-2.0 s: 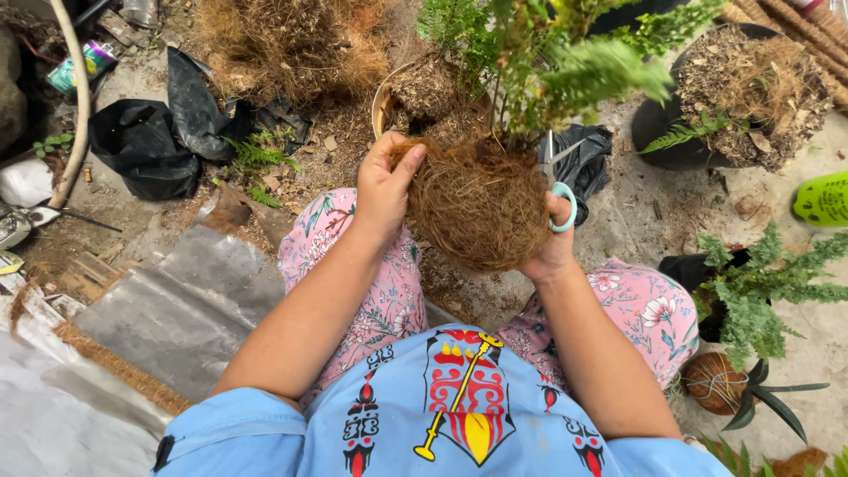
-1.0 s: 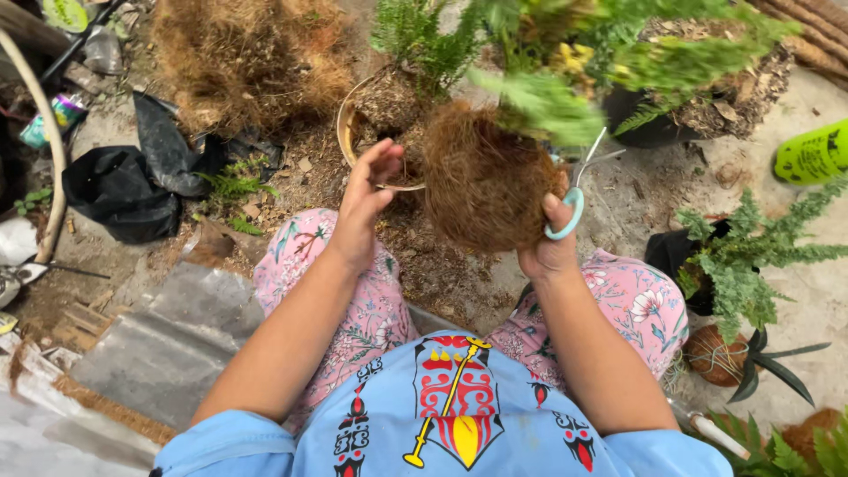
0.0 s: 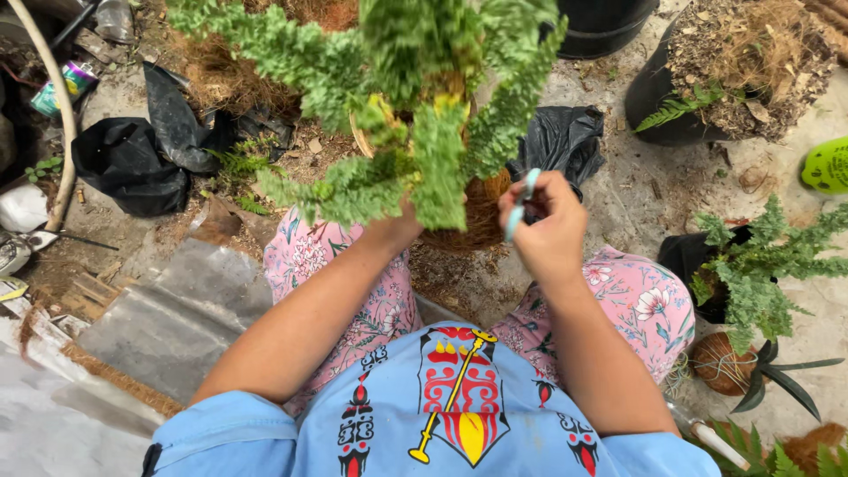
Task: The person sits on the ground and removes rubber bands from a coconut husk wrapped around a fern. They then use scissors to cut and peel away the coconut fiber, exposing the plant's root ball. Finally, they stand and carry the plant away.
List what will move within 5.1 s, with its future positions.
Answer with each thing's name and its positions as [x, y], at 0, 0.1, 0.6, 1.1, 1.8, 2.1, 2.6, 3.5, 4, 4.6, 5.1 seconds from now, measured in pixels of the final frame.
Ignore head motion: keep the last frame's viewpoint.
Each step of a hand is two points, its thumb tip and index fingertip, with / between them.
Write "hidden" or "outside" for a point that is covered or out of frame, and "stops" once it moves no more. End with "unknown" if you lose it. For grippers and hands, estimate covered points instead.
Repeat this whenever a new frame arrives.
fern with coconut-fiber-wrapped root ball: [457, 199] [461, 198] [462, 199] [453, 205] [446, 198] [427, 187] [441, 201] [431, 182] [430, 173] [412, 170] [415, 211]
scissors with light blue handles: [525, 204] [560, 185] [582, 177] [552, 200] [599, 213] [618, 240] [531, 223] [608, 212] [510, 240] [584, 263] [728, 193]
orange-brown tuft of coconut fiber: hidden hidden hidden hidden [529, 229] [551, 235] [510, 209] [538, 217] [491, 243] [517, 255] [620, 198]
left hand: [457, 200]/[435, 170] [454, 193]/[435, 166] [425, 179]/[435, 160] [415, 194]/[417, 164] [426, 190]/[422, 161] [394, 180]/[399, 152] [421, 217]/[427, 152] [404, 164]/[410, 147] [416, 162]/[396, 138] [367, 133]/[386, 122] [394, 190]/[400, 159]
right hand: [504, 204]/[519, 191] [522, 196]/[539, 180] [552, 210]/[541, 187] [516, 237]/[525, 208] [554, 252]/[551, 217] [581, 264]/[592, 236] [502, 228]/[523, 207] [559, 228]/[577, 200] [478, 246]/[494, 228] [550, 293]/[553, 274] [683, 187]/[702, 186]

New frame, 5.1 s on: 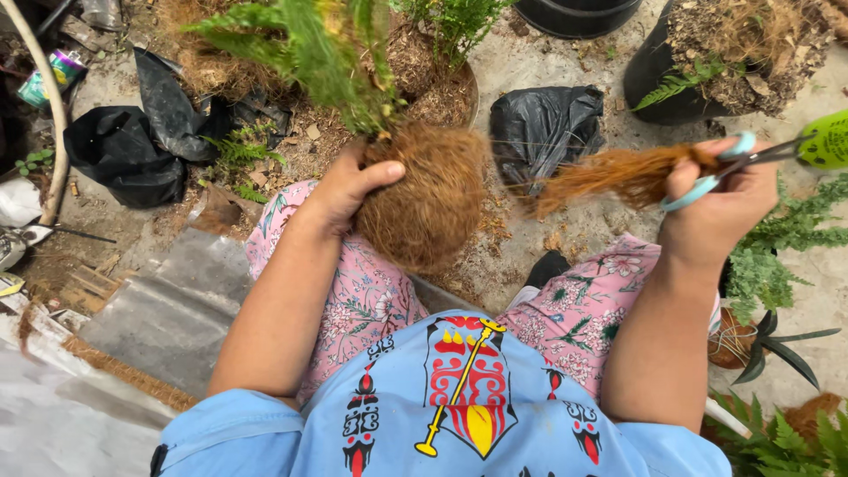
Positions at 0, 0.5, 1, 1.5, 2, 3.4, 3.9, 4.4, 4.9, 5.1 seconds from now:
fern with coconut-fiber-wrapped root ball: [419, 192] [423, 286] [424, 291] [424, 280] [418, 252] [442, 266] [431, 272] [425, 273] [415, 273] [414, 274]
scissors with light blue handles: [731, 164] [797, 149] [808, 170] [748, 161] [801, 194] [550, 342] [554, 310] [538, 305] [531, 316] [545, 308]
orange-brown tuft of coconut fiber: [623, 175] [698, 138] [739, 151] [656, 210] [704, 210] [679, 337] stops
left hand: [399, 170]/[402, 141] [437, 269]/[436, 253] [432, 283]/[467, 213] [435, 266]/[454, 195] [397, 214]/[420, 186] [437, 233]/[455, 214] [427, 243]/[453, 216] [420, 243]/[445, 217] [405, 244]/[431, 216] [405, 247]/[428, 219]
right hand: [687, 161]/[706, 158] [756, 132]/[799, 124] [810, 135]/[809, 136] [698, 159]/[720, 154] [757, 187]/[787, 178] [543, 362]/[514, 332] [542, 317]/[529, 330] [529, 312]/[508, 306] [523, 327]/[503, 322] [534, 319]/[515, 311]

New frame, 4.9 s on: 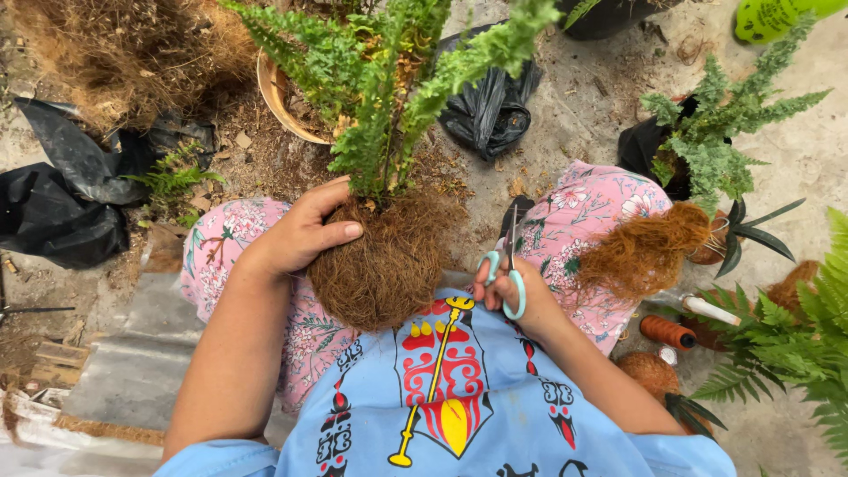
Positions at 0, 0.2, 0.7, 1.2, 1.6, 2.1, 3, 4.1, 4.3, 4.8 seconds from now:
fern with coconut-fiber-wrapped root ball: [379, 258] [378, 260] [378, 260] [377, 259] [377, 260] [376, 260] [373, 259] [398, 266] [401, 270] [398, 254]
scissors with light blue handles: [507, 269] [519, 257] [508, 266] [516, 260] [515, 258] [515, 268] [489, 278] [515, 215] [486, 215] [613, 228]
left hand: [359, 233]/[380, 196] [360, 236]/[379, 201] [359, 235]/[378, 199] [355, 234]/[376, 195] [358, 235]/[375, 200] [357, 235]/[374, 201] [353, 234]/[374, 197] [389, 243]/[403, 189] [399, 248]/[411, 193] [391, 230]/[394, 176]
right hand: [501, 282]/[483, 281] [509, 271]/[492, 268] [499, 276]/[479, 274] [508, 270]/[491, 278] [502, 268]/[487, 270] [504, 285]/[487, 274] [484, 287]/[468, 298] [465, 232]/[483, 201] [447, 226]/[469, 205] [564, 256]/[574, 235]

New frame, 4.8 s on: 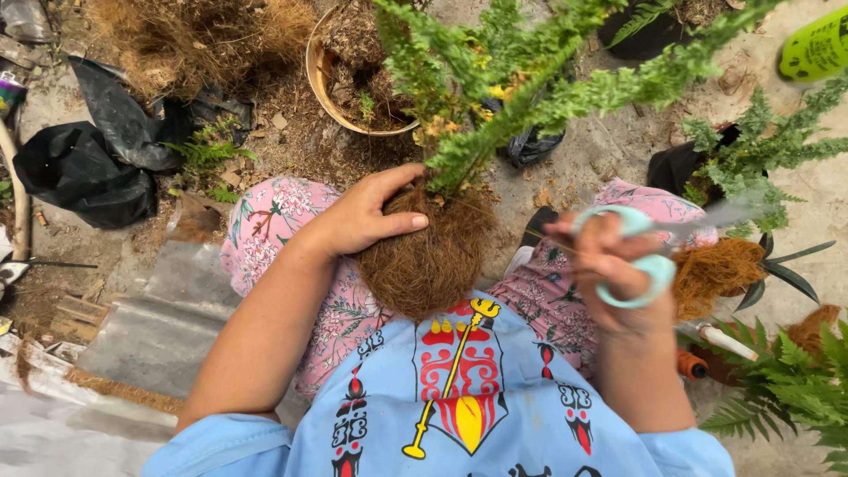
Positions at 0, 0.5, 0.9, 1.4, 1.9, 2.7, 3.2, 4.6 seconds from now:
fern with coconut-fiber-wrapped root ball: [424, 249] [420, 212] [433, 211] [457, 177] [439, 180] [388, 148] [330, 110] [360, 134]
scissors with light blue handles: [649, 245] [631, 243] [618, 241] [532, 202] [564, 236] [715, 311] outside outside
left hand: [421, 224]/[428, 172] [398, 183]/[397, 155] [403, 188]/[414, 146] [424, 181]/[413, 129] [408, 136]/[422, 131] [327, 104]/[366, 99] [252, 95]/[300, 59] [287, 97]/[340, 78]
right hand: [595, 268]/[608, 248] [841, 323]/outside [584, 262]/[591, 215] [493, 217]/[525, 182] [520, 233]/[550, 218] [656, 287]/[682, 286] outside outside

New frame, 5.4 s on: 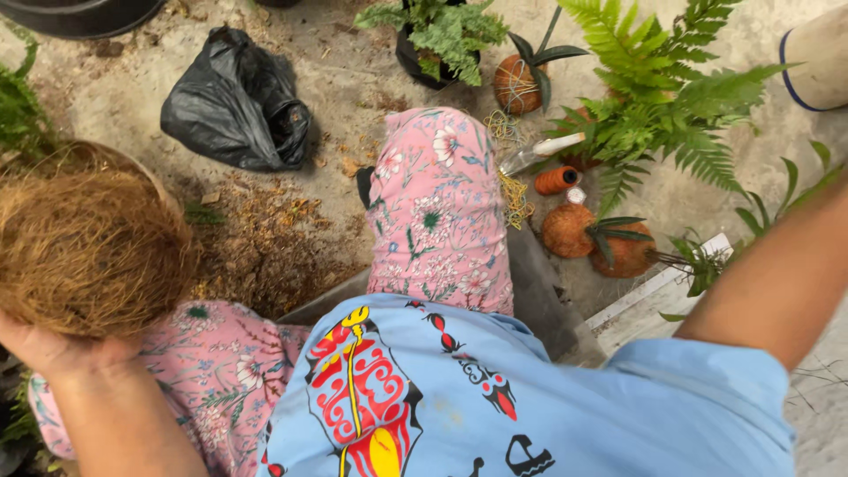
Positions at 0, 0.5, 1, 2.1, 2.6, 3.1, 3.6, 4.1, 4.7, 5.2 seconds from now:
fern with coconut-fiber-wrapped root ball: [86, 252] [75, 289] [133, 278] [183, 168] [167, 161] [174, 151] [229, 177] [186, 169] [234, 171] [269, 198]
scissors with light blue handles: hidden hidden hidden [205, 57] [213, 111] [225, 126] [245, 148] [262, 141] [229, 73] [235, 99]
left hand: outside/[33, 196] outside/[34, 272] [32, 301]/[65, 250] [182, 192]/[140, 166] [211, 169]/[126, 170] [228, 166]/[122, 161] [210, 167]/[211, 171] [139, 167]/[164, 176] [165, 179]/[156, 178] [204, 193]/[198, 173]

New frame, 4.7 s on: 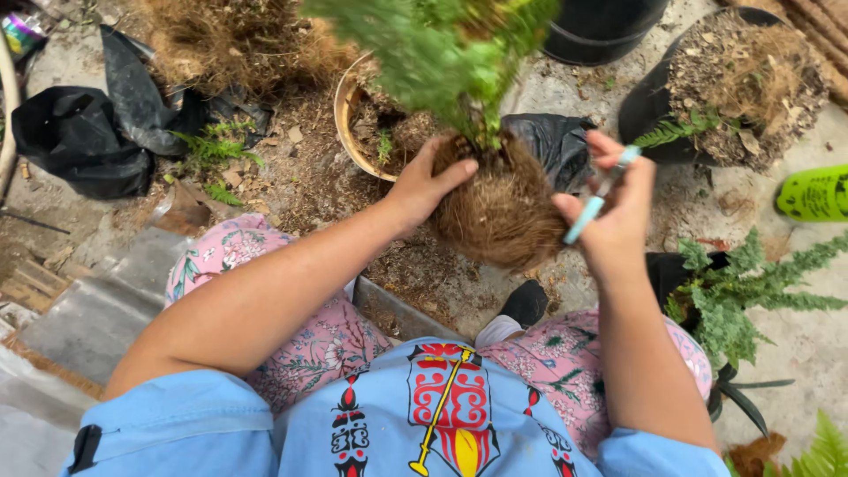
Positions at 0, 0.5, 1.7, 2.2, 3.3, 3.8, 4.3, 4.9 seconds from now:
fern with coconut-fiber-wrapped root ball: [496, 201] [491, 242] [483, 238] [484, 210] [477, 183] [470, 184] [465, 190] [453, 170]
scissors with light blue handles: [603, 192] [563, 184] [546, 186] [546, 186] [555, 177] [528, 187] [521, 179] [572, 167]
left hand: [471, 165]/[449, 140] [475, 199]/[474, 171] [448, 185]/[478, 164] [438, 141]/[456, 140] [423, 157]/[420, 146] [480, 207]/[427, 136] [459, 196]/[456, 153] [428, 139]/[433, 148]
right hand: [551, 200]/[601, 166] [532, 189]/[548, 176] [526, 195]/[525, 178] [532, 185]/[518, 180] [545, 167]/[527, 166] [517, 165]/[518, 160] [503, 160]/[519, 151] [538, 160]/[533, 157]

